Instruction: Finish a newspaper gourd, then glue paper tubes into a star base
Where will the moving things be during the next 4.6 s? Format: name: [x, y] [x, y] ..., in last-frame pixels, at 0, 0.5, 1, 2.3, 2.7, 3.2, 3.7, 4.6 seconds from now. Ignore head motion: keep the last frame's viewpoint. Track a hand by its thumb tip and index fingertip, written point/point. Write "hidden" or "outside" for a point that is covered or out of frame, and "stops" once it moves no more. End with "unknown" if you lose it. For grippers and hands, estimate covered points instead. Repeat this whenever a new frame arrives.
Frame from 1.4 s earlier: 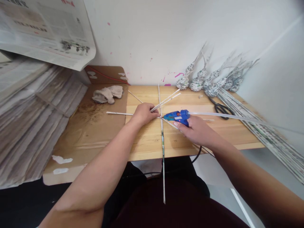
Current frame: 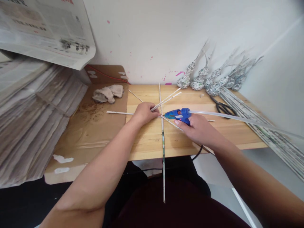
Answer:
blue hot glue gun: [179, 115] [179, 116] [178, 115] [181, 113] [200, 113] [187, 99] [181, 93] [180, 94]
rolled paper tube: [166, 99] [166, 99] [166, 99] [166, 99] [142, 94] [142, 92] [168, 75] [138, 87]
rolled paper tube: [168, 100] [168, 100] [168, 101] [168, 101] [145, 89] [151, 89] [180, 83] [181, 81]
left hand: [160, 115]/[158, 114] [160, 115]/[158, 114] [160, 115]/[158, 114] [160, 115]/[158, 114] [151, 86]/[156, 96] [162, 94]/[163, 99] [169, 107]/[164, 104] [161, 115]/[160, 113]
right hand: [176, 121]/[183, 128] [176, 121]/[183, 128] [176, 121]/[183, 128] [178, 119]/[186, 125] [199, 110]/[190, 119] [169, 108]/[176, 106] [165, 101]/[170, 103] [166, 102]/[170, 104]

